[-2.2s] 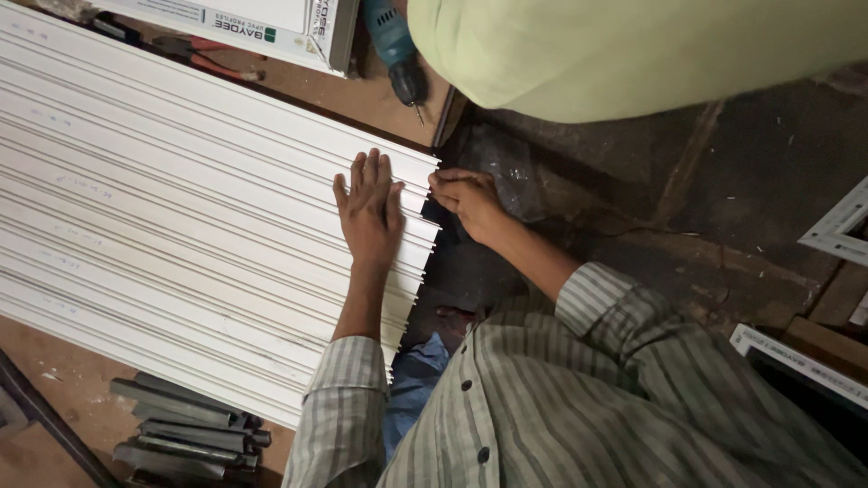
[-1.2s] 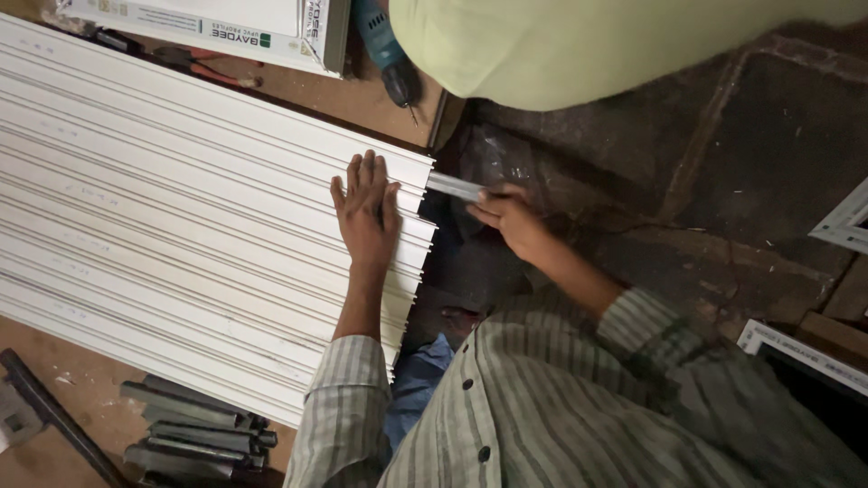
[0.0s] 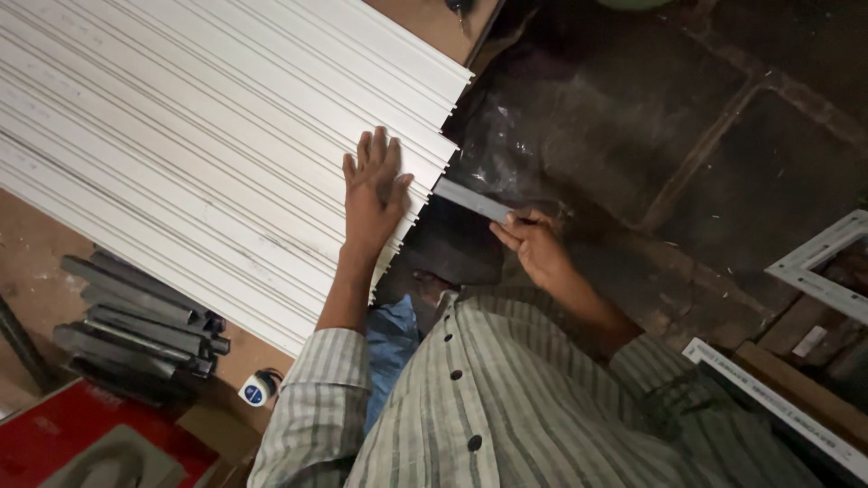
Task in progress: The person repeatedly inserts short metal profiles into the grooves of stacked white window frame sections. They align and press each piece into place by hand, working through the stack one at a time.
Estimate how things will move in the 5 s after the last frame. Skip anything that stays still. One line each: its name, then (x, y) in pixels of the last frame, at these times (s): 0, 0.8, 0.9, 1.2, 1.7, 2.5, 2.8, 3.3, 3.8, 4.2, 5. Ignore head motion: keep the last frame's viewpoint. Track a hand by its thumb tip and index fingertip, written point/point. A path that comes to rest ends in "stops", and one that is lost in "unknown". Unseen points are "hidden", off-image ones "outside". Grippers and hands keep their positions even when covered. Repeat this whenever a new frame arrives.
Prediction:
short metal channel profile: (476, 203) (457, 190) (457, 190) hidden hidden (470, 192) (528, 217) (465, 231) (455, 236) (451, 232) (426, 223)
left hand: (408, 177)/(394, 141) (401, 189)/(394, 156) (401, 189)/(394, 156) (403, 189)/(395, 157) (403, 189)/(395, 156) (403, 189)/(395, 156) (404, 190)/(397, 157) (382, 223)/(374, 197) (386, 227)/(379, 201) stops
right hand: (508, 222)/(513, 219) (477, 205)/(482, 202) (474, 204)/(478, 201) (445, 184)/(441, 181) (443, 180)/(440, 177) (498, 207)/(493, 206) (557, 237)/(554, 231) (496, 248)/(498, 249) (484, 252)/(486, 252) (476, 252)/(476, 247) (429, 226)/(430, 222)

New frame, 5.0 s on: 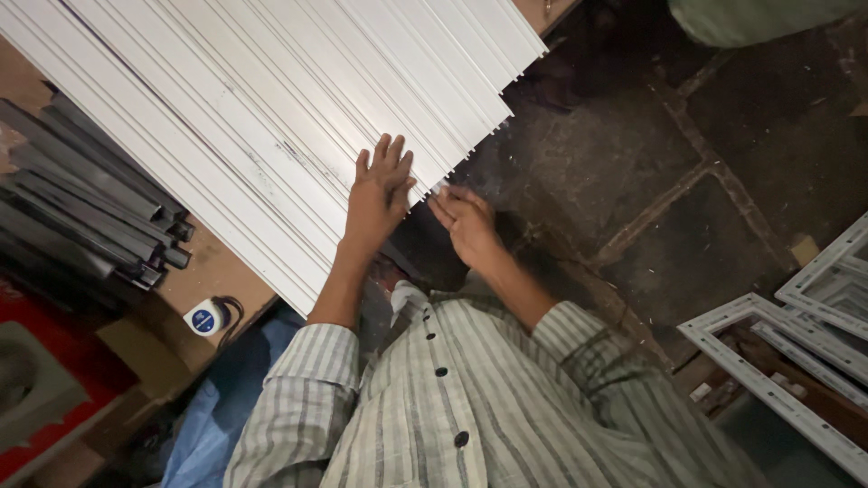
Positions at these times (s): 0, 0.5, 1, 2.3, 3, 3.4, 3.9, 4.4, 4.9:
short metal channel profile: (441, 190) hidden hidden (454, 231) (447, 238) (449, 233) (443, 231) (429, 216) hidden
left hand: (411, 182)/(411, 155) (411, 184)/(413, 156) (412, 182)/(412, 154) (339, 232)/(331, 209) (327, 239)/(328, 216) stops
right hand: (444, 193)/(445, 190) (440, 183)/(442, 178) (443, 185)/(442, 179) (476, 269)/(481, 259) (466, 269)/(472, 268) (465, 264)/(466, 255) (454, 243)/(456, 247) (433, 222)/(432, 215) (418, 209)/(419, 208)

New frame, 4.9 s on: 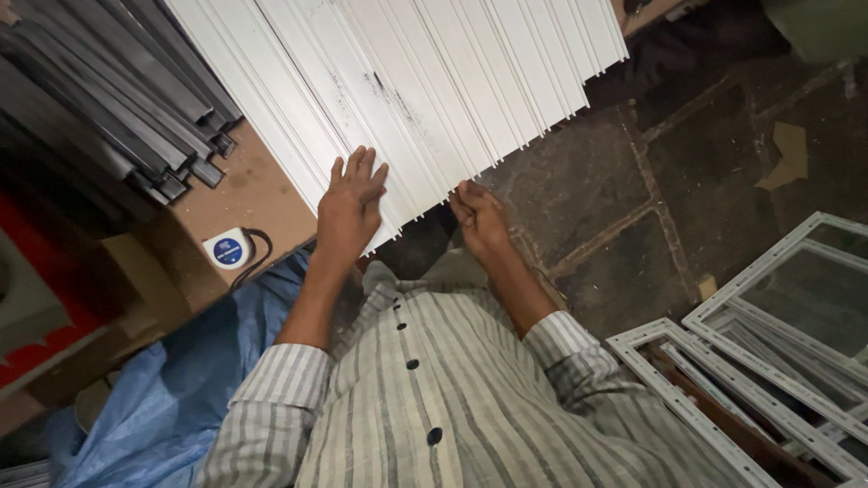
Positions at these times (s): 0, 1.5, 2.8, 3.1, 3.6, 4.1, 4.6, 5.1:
short metal channel profile: hidden (454, 232) (441, 215) (444, 217) (448, 221) (453, 226) (480, 276) (430, 256)
left hand: (375, 193)/(386, 167) (377, 192)/(388, 166) (374, 195)/(387, 167) (374, 196)/(386, 168) (377, 195)/(387, 168) (378, 195)/(389, 172) (374, 192)/(388, 171) (304, 272)/(292, 252)
right hand: (461, 181)/(460, 180) (480, 257)/(479, 261) (450, 230)/(449, 226) (439, 203)/(433, 203) (436, 202)/(431, 200) (466, 241)/(464, 238) (504, 295)/(506, 297) (465, 282)/(461, 274)

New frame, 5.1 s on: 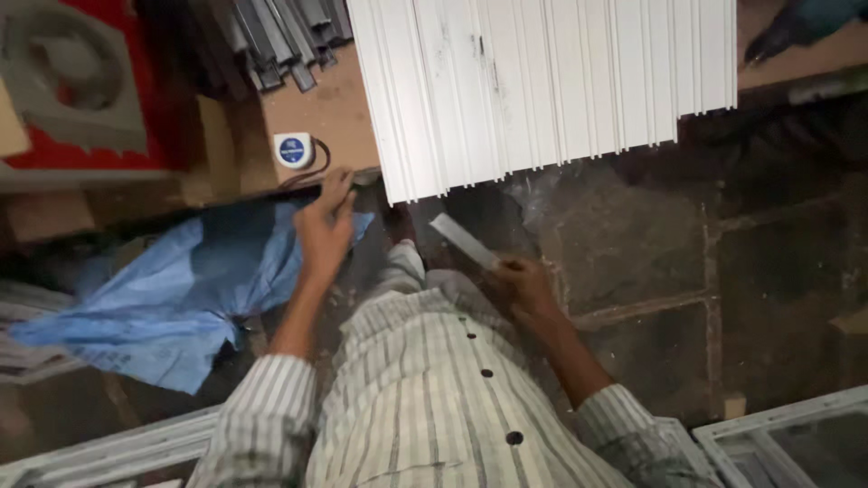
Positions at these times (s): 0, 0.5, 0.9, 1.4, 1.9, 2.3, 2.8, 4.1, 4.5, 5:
short metal channel profile: (467, 243) (441, 228) (447, 219) (439, 229) (445, 232) (443, 227) (440, 220) hidden hidden hidden
left hand: (349, 203)/(347, 181) (360, 210)/(350, 191) (355, 188)/(349, 168) (316, 196)/(316, 175) (292, 210)/(292, 191) (297, 209)/(294, 191) (290, 209)/(286, 192) (337, 212)/(338, 199) (309, 227)/(308, 212) (290, 235)/(289, 227)
right hand: (490, 280)/(489, 272) (460, 254)/(460, 247) (455, 234)/(456, 230) (454, 253)/(456, 252) (462, 264)/(462, 262) (461, 253)/(462, 252) (457, 243)/(462, 242) (436, 185)/(437, 181) (436, 184)/(439, 175) (432, 198)/(434, 189)

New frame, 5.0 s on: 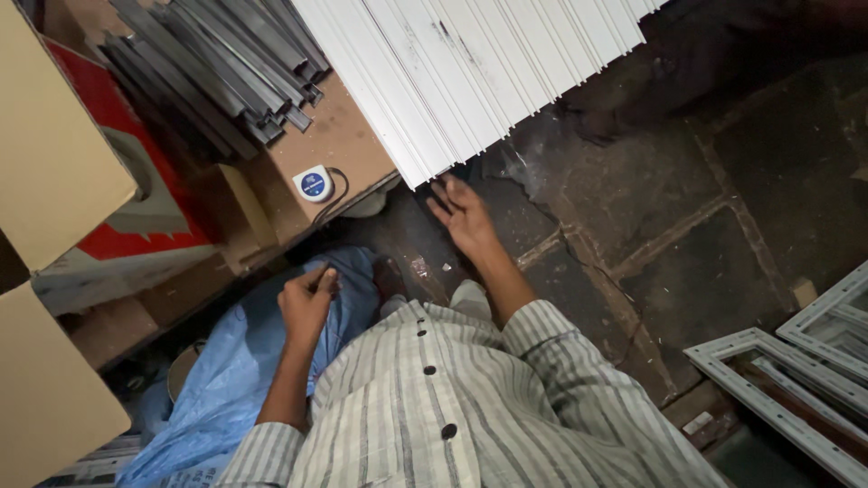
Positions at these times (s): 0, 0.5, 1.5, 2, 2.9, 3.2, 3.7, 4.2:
short metal channel profile: hidden (449, 181) (476, 155) (423, 127) stops
left hand: (332, 272)/(328, 266) (330, 276)/(324, 268) (334, 279)/(328, 271) (313, 316)/(309, 310) (312, 303)/(311, 298) (319, 305)/(322, 305) (352, 292)/(350, 289) (393, 217)/(383, 209)
right hand: (449, 183)/(447, 175) (454, 192)/(455, 185) (511, 186)/(508, 186) (454, 154)/(456, 154) (445, 185)/(456, 177) (426, 186)/(438, 167) (500, 222)/(510, 204) (595, 251)/(599, 242)

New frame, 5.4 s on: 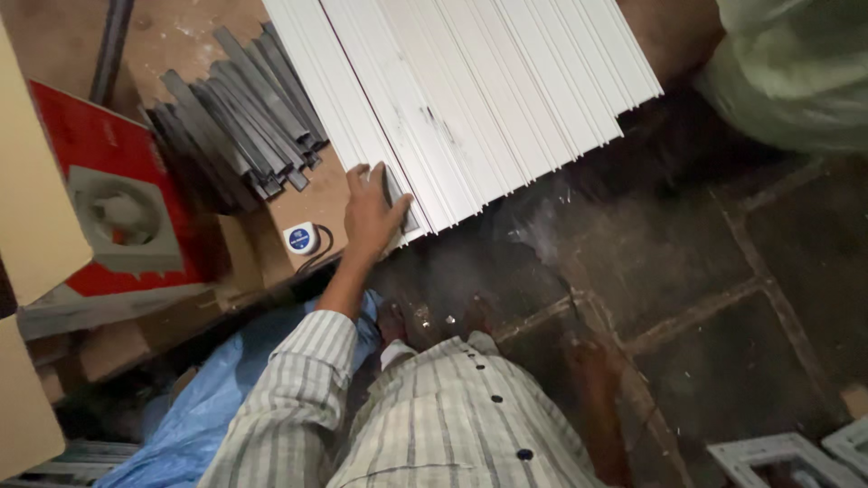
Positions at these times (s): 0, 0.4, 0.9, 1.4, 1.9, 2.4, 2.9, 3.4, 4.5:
left hand: (409, 198)/(378, 164) (393, 193)/(356, 178) (338, 214)/(294, 202) (357, 163)/(323, 140) (366, 160)/(334, 147) (446, 143)/(432, 132) (453, 132)/(439, 119) (416, 151)/(405, 144) (431, 159)/(421, 147)
right hand: (576, 336)/(581, 328) (626, 325)/(630, 315) (670, 272)/(678, 263) (670, 255)/(683, 247) (654, 209)/(663, 196) (702, 170)/(705, 164) (694, 228)/(697, 220) (697, 231)/(706, 223) (671, 240)/(680, 231)

